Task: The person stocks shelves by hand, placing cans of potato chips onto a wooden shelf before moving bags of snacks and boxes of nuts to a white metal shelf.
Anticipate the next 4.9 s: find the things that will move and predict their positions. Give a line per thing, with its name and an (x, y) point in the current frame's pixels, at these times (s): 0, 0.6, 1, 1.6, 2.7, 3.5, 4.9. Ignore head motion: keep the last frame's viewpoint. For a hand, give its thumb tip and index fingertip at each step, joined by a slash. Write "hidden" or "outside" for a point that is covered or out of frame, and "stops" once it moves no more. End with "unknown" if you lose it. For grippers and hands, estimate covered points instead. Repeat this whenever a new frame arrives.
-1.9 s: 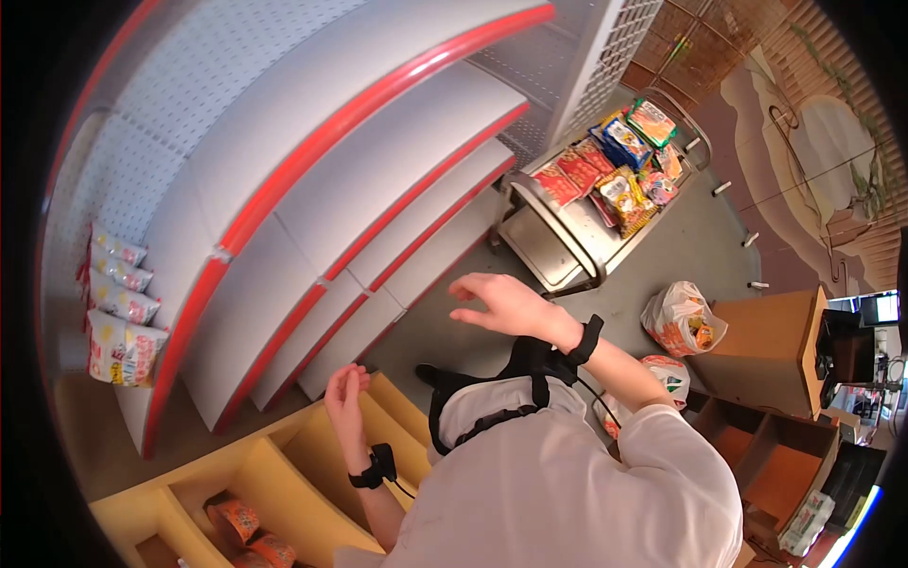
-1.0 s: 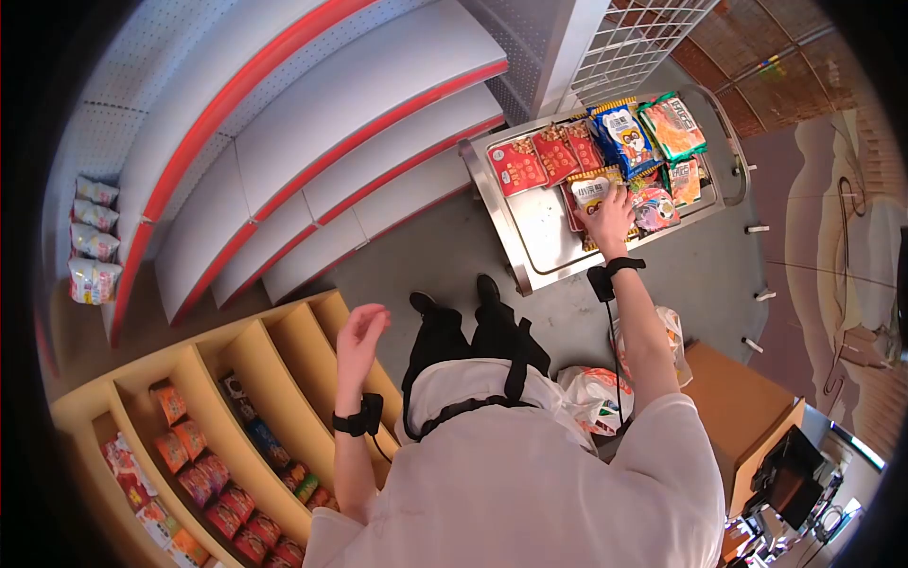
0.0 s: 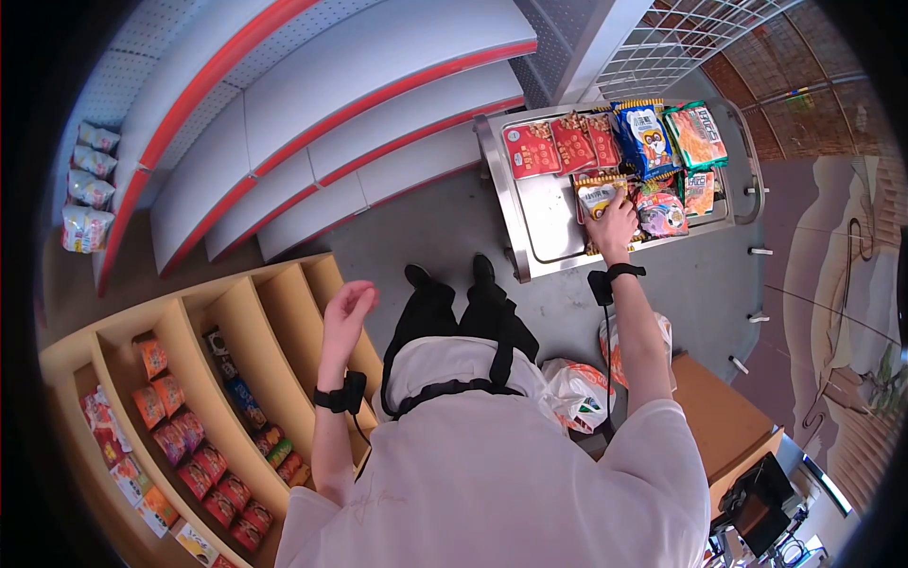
yellow snack bag: (600, 200) (536, 210) (537, 208) (542, 220) hidden hidden hidden
yellow snack bag: hidden (605, 218) (605, 218) (603, 207) (545, 208) (552, 213) (552, 213)
red nut pouch: hidden hidden hidden hidden (611, 196) (603, 191) (412, 158)
left hand: (368, 291)/(372, 286) (371, 288)/(375, 283) (366, 296)/(369, 291) (381, 290)/(377, 279) (513, 220)/(498, 206) (504, 223)/(495, 211) (406, 197)/(385, 167)
right hand: (589, 218)/(624, 188) (524, 230)/(549, 191) (522, 231)/(549, 193) (582, 223)/(623, 209) (533, 225)/(568, 195) (592, 204)/(627, 192) (437, 182)/(433, 162)

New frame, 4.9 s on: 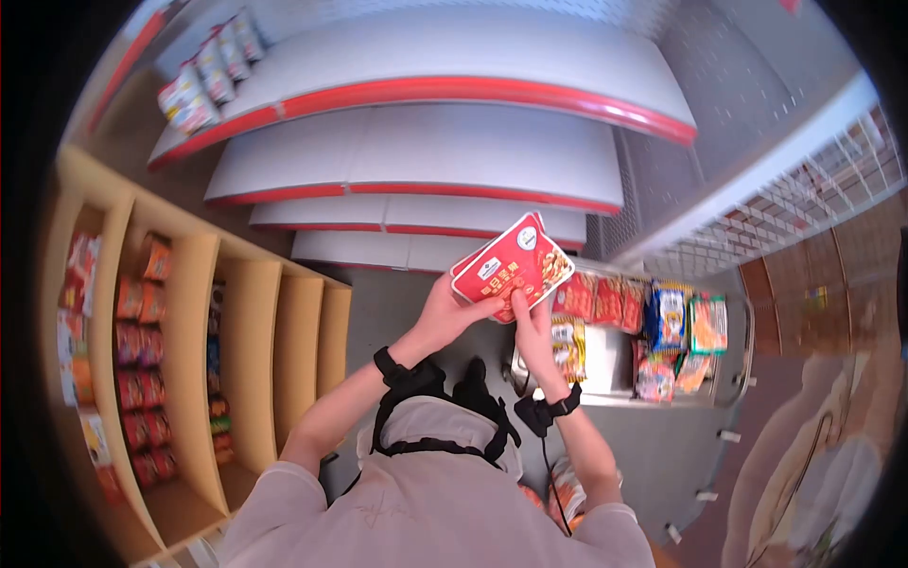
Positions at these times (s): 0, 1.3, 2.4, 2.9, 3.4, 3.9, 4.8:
red nut pouch: (514, 270) (236, 85) (304, 21) (292, 19) (275, 26) stops
red nut pouch: (468, 264) (237, 193) (230, 193) (227, 185) (224, 177) (232, 139) (302, 19)
left hand: (498, 296)/(490, 265) (227, 195)/(230, 186) (218, 191)/(218, 186) unknown
right hand: (516, 294)/(517, 277) (240, 77)/(254, 71) (312, 11)/(315, 2) (307, 13)/outside (255, 39)/(263, 18) (227, 128)/(237, 117) (313, 2)/(324, 5)

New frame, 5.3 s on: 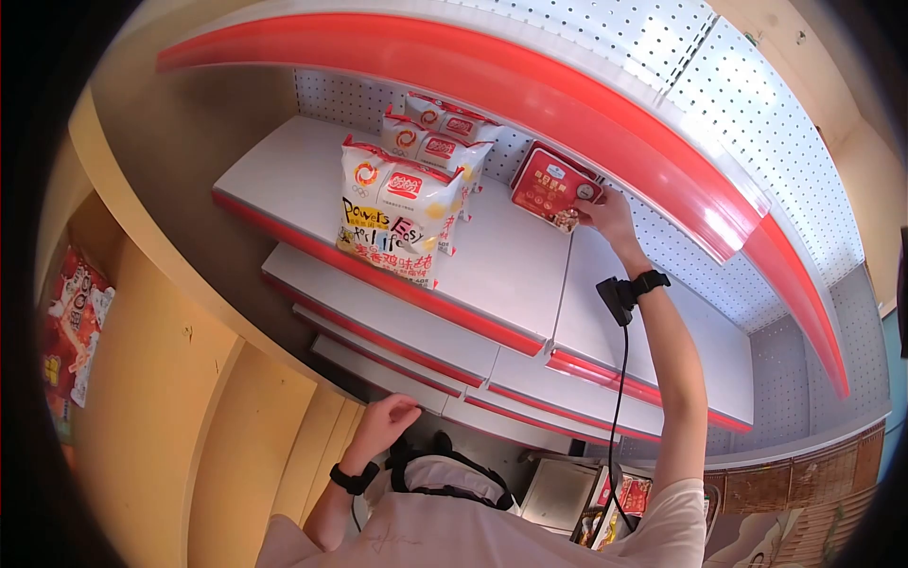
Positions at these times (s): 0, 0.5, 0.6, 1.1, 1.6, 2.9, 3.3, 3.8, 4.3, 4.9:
left hand: (417, 413)/(413, 405) (410, 412)/(405, 404) (409, 412)/(404, 404) (404, 415)/(400, 409) (402, 414)/(399, 407) (493, 464)/(493, 460) (587, 520)/(589, 510) (602, 531)/(605, 522) (577, 530)/(576, 521) (596, 529)/(596, 522)
right hand: (577, 199)/(582, 194) (579, 196)/(587, 190) (581, 196)/(589, 185) (573, 200)/(589, 185) (578, 211)/(602, 196) (579, 495)/(585, 484) (625, 509)/(631, 507) (600, 491)/(622, 486) (604, 490)/(615, 486) (627, 495)/(630, 491)

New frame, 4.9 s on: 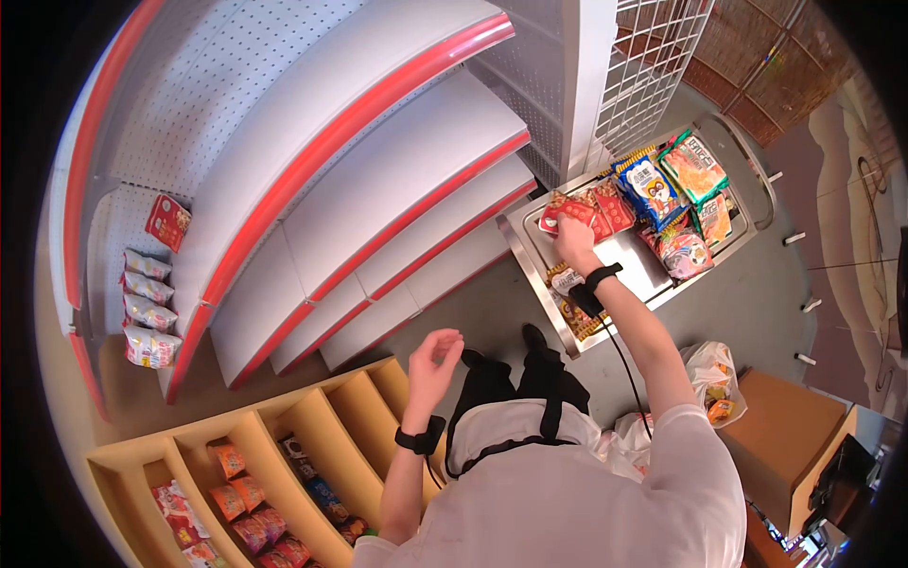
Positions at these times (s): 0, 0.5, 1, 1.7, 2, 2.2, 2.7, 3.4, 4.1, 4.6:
red nut pouch: (567, 216) (551, 257) (465, 332) (404, 383) (392, 401) (392, 403) (400, 371) (418, 351) (333, 405) (267, 388)
red nut pouch: hidden (550, 223) (550, 223) (551, 222) (556, 221) (554, 222) (562, 221) (395, 280) (347, 368) (241, 366)
left hand: (459, 343)/(455, 333) (475, 318)/(476, 312) (453, 322)/(436, 293) (407, 386)/(401, 380) (394, 404)/(385, 399) (394, 407)/(385, 402) (398, 374)/(397, 367) (421, 343)/(414, 329) (341, 394)/(339, 391) (272, 387)/(270, 380)
right hand: (561, 232)/(562, 224) (566, 260)/(557, 248) (487, 332)/(457, 326) (561, 232)/(574, 196) (570, 237)/(579, 197) (571, 236)/(577, 203) (573, 222)/(585, 217) (430, 299)/(429, 292) (383, 330)/(370, 321) (257, 343)/(270, 335)

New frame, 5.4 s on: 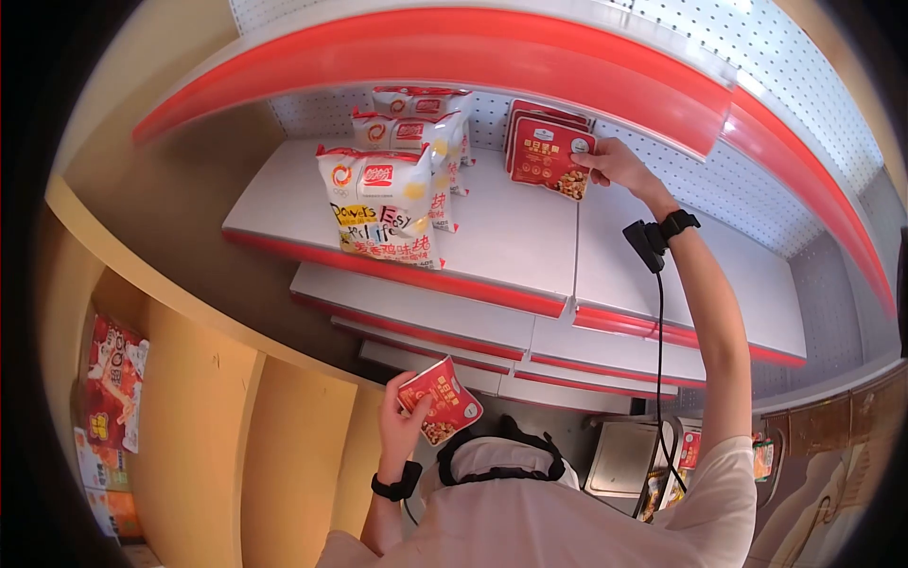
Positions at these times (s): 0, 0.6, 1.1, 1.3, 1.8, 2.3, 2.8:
red nut pouch: (440, 400) (458, 386) (457, 388) (452, 387) (446, 384) (489, 360) (533, 328)
left hand: (428, 396)/(409, 371) (445, 394)/(435, 374) (440, 401)/(434, 383) (436, 399)/(429, 382) (429, 395)/(422, 375) (463, 372)/(460, 342) (504, 346)/(502, 313)
right hand: (572, 154)/(582, 169) (567, 154)/(567, 154) (569, 157)/(573, 158) (569, 157)/(574, 160) (572, 158)/(587, 169) (595, 244)/(593, 245) (567, 346)/(562, 332)

